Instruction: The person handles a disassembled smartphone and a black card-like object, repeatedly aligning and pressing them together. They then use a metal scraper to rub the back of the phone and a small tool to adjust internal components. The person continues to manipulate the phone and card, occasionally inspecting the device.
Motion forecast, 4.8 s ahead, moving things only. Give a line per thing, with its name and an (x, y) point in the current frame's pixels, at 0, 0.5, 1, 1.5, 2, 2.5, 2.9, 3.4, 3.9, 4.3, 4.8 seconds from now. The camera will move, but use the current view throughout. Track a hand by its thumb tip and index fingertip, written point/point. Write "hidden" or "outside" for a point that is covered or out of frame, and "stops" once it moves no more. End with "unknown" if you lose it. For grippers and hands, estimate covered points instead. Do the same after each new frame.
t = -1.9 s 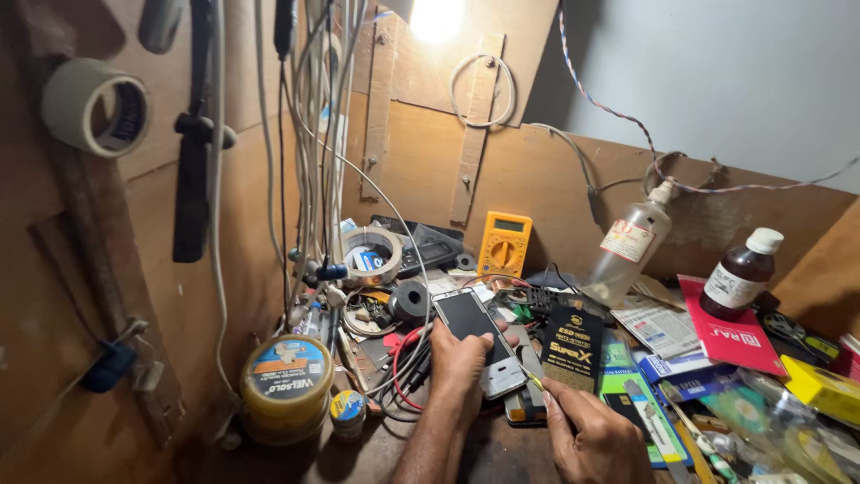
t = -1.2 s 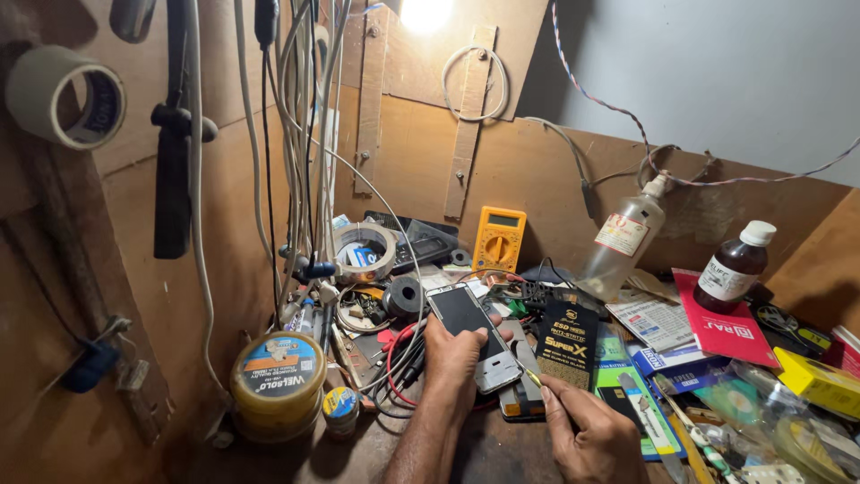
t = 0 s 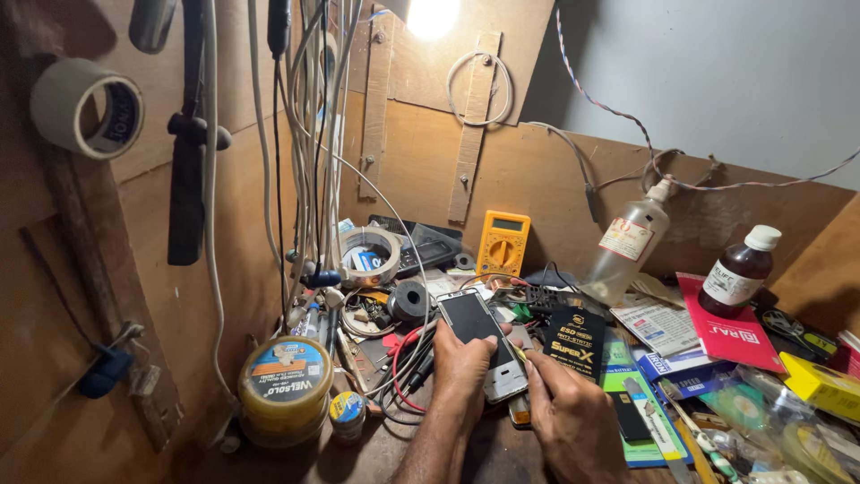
white-framed smartphone: (481, 344) (491, 343) (499, 335) (508, 348) (509, 344) (509, 344) (507, 338) (502, 336) (499, 325) (493, 320) (500, 339)
yellow-green screwdriver: (527, 364) (615, 409) (604, 413) (589, 420) stops
round Welsolo flux jar: (286, 387) (286, 387) (286, 387) (286, 387) (291, 380) (267, 426) (270, 408) stops
left hand: (492, 343)/(477, 303) (500, 342)/(482, 305) (504, 337)/(505, 321) (509, 346)/(506, 326) (523, 337)/(509, 314) (514, 344)/(501, 307) (525, 347)/(512, 314) (510, 342)/(505, 319) (512, 315)/(507, 290) (507, 314)/(507, 289) (508, 328)/(493, 307)
right hand: (532, 371)/(530, 352) (618, 420)/(622, 400) (509, 368)/(508, 350) (384, 374)/(382, 357) (287, 436)/(298, 321) outside/(283, 362) (396, 358)/(402, 342) (528, 388)/(528, 380) (727, 436)/(739, 438) (642, 469)/(654, 463) (662, 467)/(671, 456)

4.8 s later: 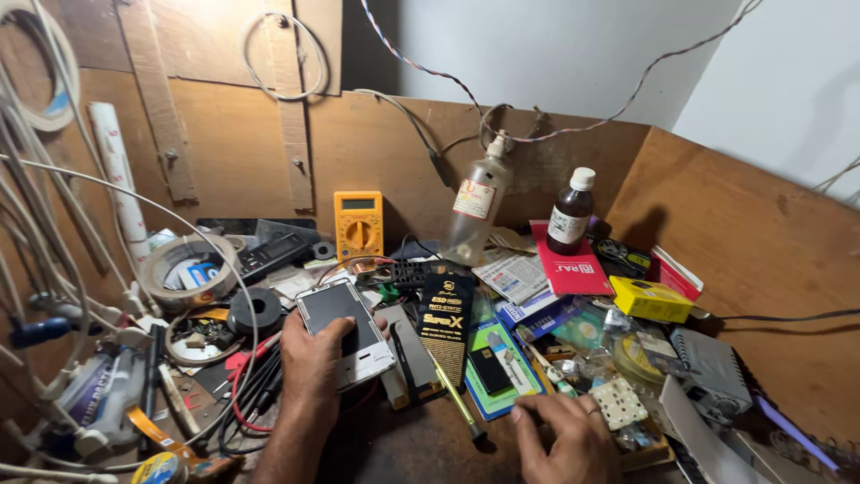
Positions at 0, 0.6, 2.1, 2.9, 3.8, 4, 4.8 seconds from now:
white-framed smartphone: (345, 333) (336, 333) (340, 419) (343, 412) (313, 420) (309, 415) (315, 411)
grey phone display panel with flex cable: (407, 356) (407, 356) (379, 356) (379, 352) (354, 307) (309, 302) (309, 302)
black Super X card: (443, 323) (443, 323) (443, 323) (443, 323) (443, 323) (443, 323) (514, 292)
left hand: (349, 321)/(335, 300) (338, 318)/(321, 298) (343, 411)/(300, 367) (344, 406)/(305, 368) (316, 405)/(252, 390) (315, 409)/(263, 386) (318, 398)/(267, 376)
right hand: (515, 411)/(522, 397) (473, 375)/(513, 324) (368, 387)/(430, 351) (391, 355)/(406, 347) (377, 316)/(377, 298) (340, 323)/(343, 311) (508, 288)/(514, 298)

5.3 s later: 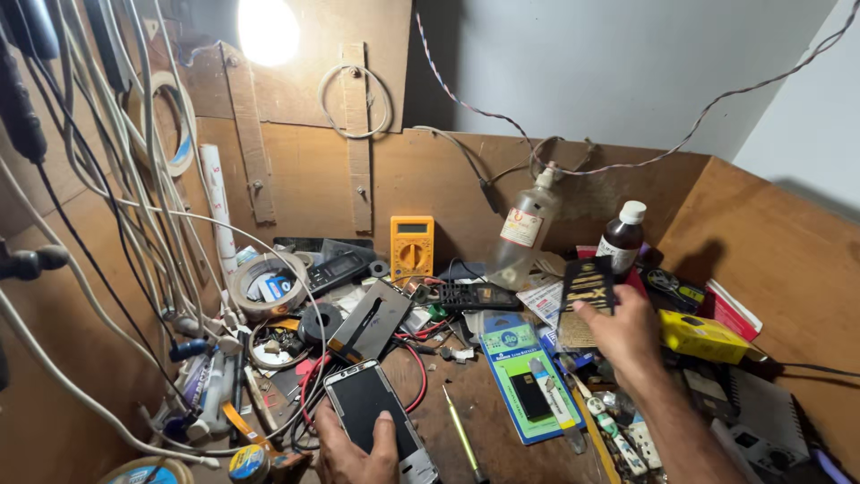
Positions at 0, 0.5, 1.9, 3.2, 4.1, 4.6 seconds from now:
white-framed smartphone: (378, 423) (380, 422) (382, 429) (381, 424) (397, 375) (397, 375)
black Super X card: (586, 301) (550, 316) stops
green and blue package: (528, 383) (528, 383) (516, 366) (498, 387) stops
thin metal scraper blade: hidden hidden hidden (480, 373) (459, 397) (454, 400)
left hand: (381, 412)/(340, 388) (383, 411)/(347, 388) (386, 415)/(351, 397) (381, 407)/(355, 392) (403, 368)/(376, 353) (401, 367)/(376, 354)
right hand: (580, 305)/(596, 297) (520, 344)/(537, 336) (546, 347)/(532, 341) (488, 348)/(483, 347) (469, 413)/(466, 396) (468, 416)/(463, 398)

